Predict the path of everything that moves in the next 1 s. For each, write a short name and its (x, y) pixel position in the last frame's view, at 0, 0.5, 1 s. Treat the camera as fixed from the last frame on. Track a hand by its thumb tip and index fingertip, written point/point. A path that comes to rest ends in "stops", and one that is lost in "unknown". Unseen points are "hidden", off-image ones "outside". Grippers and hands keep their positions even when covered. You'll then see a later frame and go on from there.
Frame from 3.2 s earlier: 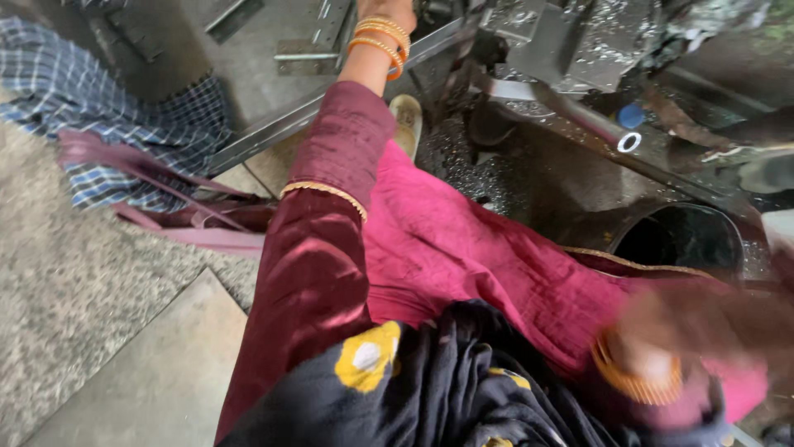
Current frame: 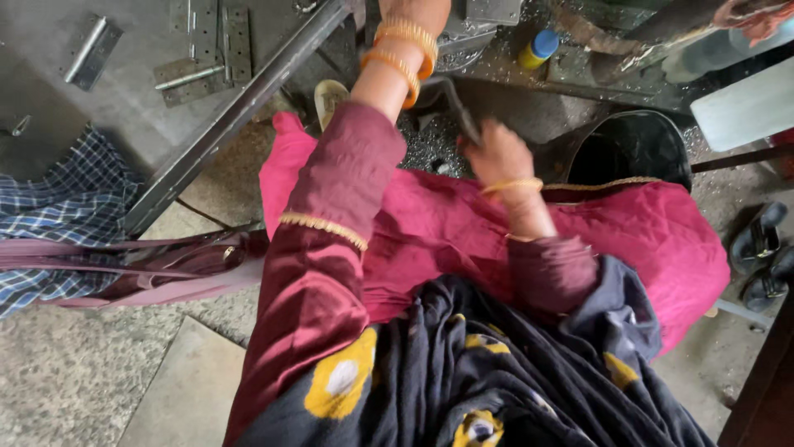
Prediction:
right hand: (462, 143)/(481, 135) (461, 136)/(479, 115) (461, 136)/(471, 113)

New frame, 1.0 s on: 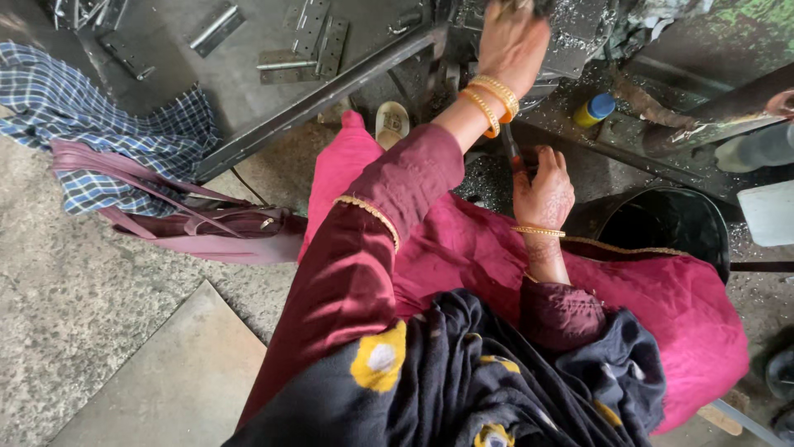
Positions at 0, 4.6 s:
bent metal vise handle: (510, 143) (502, 125)
right hand: (520, 169)/(535, 150) (493, 182)/(508, 148)

